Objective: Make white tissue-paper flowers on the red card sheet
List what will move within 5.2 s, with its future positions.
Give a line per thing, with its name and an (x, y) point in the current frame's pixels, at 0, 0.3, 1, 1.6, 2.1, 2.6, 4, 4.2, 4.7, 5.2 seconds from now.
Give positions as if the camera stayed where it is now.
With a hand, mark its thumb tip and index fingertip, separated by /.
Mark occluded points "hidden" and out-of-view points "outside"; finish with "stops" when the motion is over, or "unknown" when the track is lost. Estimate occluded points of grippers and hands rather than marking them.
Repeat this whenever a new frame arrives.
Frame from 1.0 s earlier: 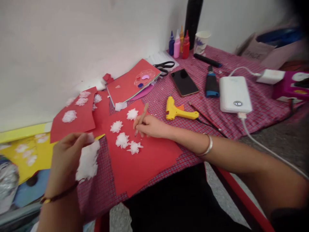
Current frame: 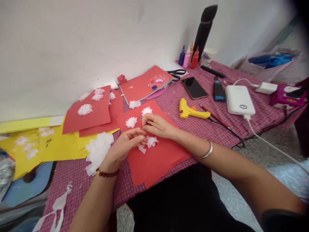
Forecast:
wooden craft stick tool: hidden hidden (155, 127) (157, 124) (156, 122) (158, 123) (166, 115) (164, 121) (161, 125) (165, 117)
small white tissue piece: (142, 149) (142, 149) (130, 132) (129, 131) (130, 128) (134, 128) (161, 130) (164, 136) (162, 138) hidden
left hand: (146, 139)/(147, 136) (142, 159)/(147, 147) (131, 127)/(130, 127) (126, 126)/(123, 120) (127, 129)/(123, 122) (131, 127)/(128, 126) (154, 138)/(153, 141) (152, 137)/(150, 140) (152, 132)/(149, 141) (106, 130)/(107, 127)
right hand: (146, 128)/(145, 127) (145, 131)/(144, 131) (143, 127)/(137, 131) (145, 124)/(140, 128) (145, 123)/(140, 127) (144, 124)/(140, 126) (160, 118)/(160, 122) (158, 124)/(161, 128) (156, 131)/(156, 135) (159, 119)/(160, 123)

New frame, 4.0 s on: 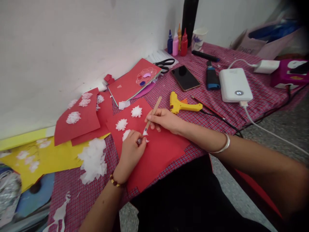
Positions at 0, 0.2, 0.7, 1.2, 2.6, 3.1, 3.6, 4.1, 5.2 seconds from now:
wooden craft stick tool: (153, 114) (151, 120) (149, 125) (152, 117) (153, 115) (153, 114) (153, 116) (152, 114) (151, 124)
small white tissue piece: (145, 133) (148, 139) (146, 142) hidden hidden hidden hidden hidden hidden
small white tissue piece: hidden hidden hidden hidden (136, 133) (135, 131) (137, 132) (137, 133) (146, 141)
left hand: (145, 139)/(143, 143) (142, 138)/(141, 142) (140, 134)/(139, 143) (90, 139)/(92, 135) (133, 131)/(132, 134) (132, 132)/(132, 133) (135, 134)/(134, 133) (137, 134)/(135, 135) (135, 136)/(137, 134)
right hand: (147, 118)/(147, 122) (146, 125)/(148, 129) (144, 132)/(145, 137) (147, 119)/(148, 124) (145, 119)/(142, 124) (145, 118)/(142, 121) (143, 120)/(143, 126) (144, 119)/(145, 123) (148, 132)/(147, 134)

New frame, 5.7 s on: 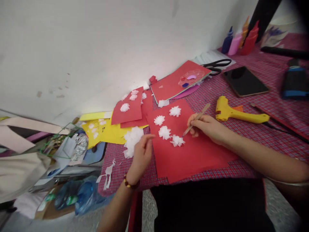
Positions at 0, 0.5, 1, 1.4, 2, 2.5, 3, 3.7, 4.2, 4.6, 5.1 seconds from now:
small white tissue piece: hidden hidden (134, 143) (165, 127) (169, 130) (170, 131) (170, 131) (169, 130) (173, 132) (171, 132) (175, 132)
left hand: (151, 141)/(155, 138) (139, 154)/(141, 149) (134, 140)/(135, 145) (165, 128)/(163, 129) (166, 131)/(164, 130) (168, 130)/(164, 128) (169, 133)/(168, 135) (167, 130)/(166, 133) (174, 132)/(170, 133) (169, 130)/(164, 122) (176, 134)/(171, 133)
right hand: (190, 124)/(190, 125) (189, 123)/(189, 126) (190, 122)/(189, 124) (191, 119)/(189, 122) (190, 121)/(184, 122) (186, 126)/(181, 128) (189, 122)/(184, 123) (188, 124)/(184, 125) stops

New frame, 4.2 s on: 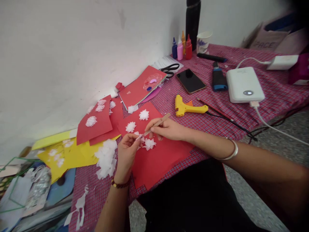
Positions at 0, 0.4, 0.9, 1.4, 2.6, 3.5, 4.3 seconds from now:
small white tissue piece: (141, 138) (139, 139) (142, 138) (144, 140) (144, 141) (148, 144) (150, 143)
left hand: (142, 138)/(139, 139) (136, 138)/(131, 130) (142, 139)/(139, 139) (144, 141)/(142, 141) (147, 142)/(146, 139) (145, 140)/(147, 141) (145, 140)/(147, 143)
right hand: (150, 130)/(147, 132) (151, 127)/(147, 130) (150, 127)/(146, 130) (149, 127)/(149, 134) (147, 133)/(148, 138) (149, 134)/(150, 139) (150, 134)/(150, 138)

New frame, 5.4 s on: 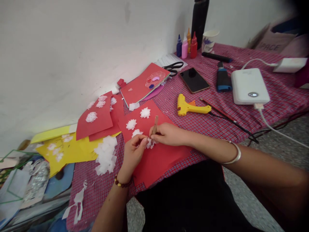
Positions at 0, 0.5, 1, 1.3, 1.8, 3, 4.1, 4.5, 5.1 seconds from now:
wooden craft stick tool: (154, 130) (154, 129) (158, 120) (157, 121) (155, 124) (147, 114) (147, 118) (150, 116) (152, 127)
small white tissue piece: (152, 144) (152, 144) (156, 149) (156, 149) (156, 149) (156, 149) (156, 149) (152, 145) (136, 143)
left hand: (147, 139)/(148, 142) (147, 140)/(149, 142) (147, 140)/(149, 142) (148, 141)/(149, 141) (146, 140)/(148, 140) (134, 139)/(143, 144) (139, 143)/(140, 146) (149, 147)/(151, 149) (136, 145)/(137, 146)
right hand: (152, 137)/(152, 142) (151, 137)/(151, 143) (151, 127)/(152, 133) (151, 129)/(152, 134) (151, 133)/(153, 138) (138, 122)/(144, 128) (140, 124)/(144, 129) (144, 124)/(147, 130) (146, 135)/(149, 139)

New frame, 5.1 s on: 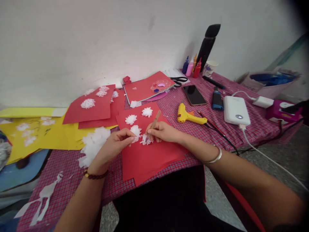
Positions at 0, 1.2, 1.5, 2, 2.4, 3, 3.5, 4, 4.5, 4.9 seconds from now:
wooden craft stick tool: (154, 124) (156, 122) (154, 129) (156, 124) (156, 123) (159, 123) (162, 118) (158, 122) (153, 130) (157, 130)
small white tissue piece: (135, 137) (146, 139) (145, 139) (145, 138) (146, 139) (142, 141) (135, 154) (146, 146) stops
left hand: (136, 138)/(135, 140) (145, 144)/(145, 146) (144, 144)/(144, 145) (143, 141)/(144, 143) (152, 147)/(142, 149) (139, 141)/(135, 148) (136, 152)/(132, 160) (147, 147)/(141, 152) (147, 148)/(141, 150) (144, 146)/(139, 151)
right hand: (146, 132)/(148, 136) (149, 128)/(151, 133) (148, 136)/(149, 142) (149, 130)/(150, 136) (148, 129)/(150, 136) (149, 129)/(150, 136) (153, 123)/(153, 129) (150, 129)/(151, 134) (148, 137)/(148, 142) (149, 137)/(149, 142)

